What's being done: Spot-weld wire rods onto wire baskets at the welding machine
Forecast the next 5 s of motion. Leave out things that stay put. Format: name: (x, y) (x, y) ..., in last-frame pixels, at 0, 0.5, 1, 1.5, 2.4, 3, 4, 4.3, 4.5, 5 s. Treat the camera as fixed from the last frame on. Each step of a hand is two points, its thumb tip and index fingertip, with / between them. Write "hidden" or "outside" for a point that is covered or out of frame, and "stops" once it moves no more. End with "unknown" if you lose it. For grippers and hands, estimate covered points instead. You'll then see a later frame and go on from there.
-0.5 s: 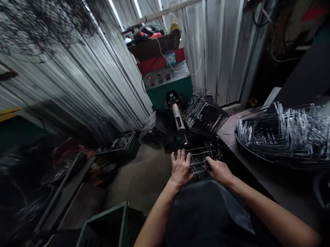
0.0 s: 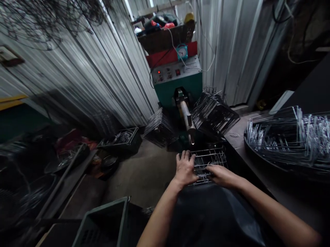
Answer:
wire basket: (206, 165) (200, 163) (196, 160) (197, 160) (194, 153) (193, 147) (194, 164) (195, 171) (185, 166) (177, 170)
short wire rod: hidden hidden hidden hidden hidden hidden (239, 182) (235, 191) (230, 185) (197, 167)
left hand: (199, 176)/(195, 154) (191, 172)/(188, 151) (187, 169)/(185, 149) (188, 169)/(185, 148) (188, 155)/(184, 139) (187, 149)/(183, 135) unknown
right hand: (210, 176)/(203, 174) (207, 171)/(198, 170) (204, 166)/(196, 165) (204, 165)/(197, 165) (201, 150)/(196, 147) (200, 143)/(197, 143) (239, 177)/(238, 178) (236, 191)/(233, 189) (228, 186)/(224, 183) (196, 169)/(195, 170)

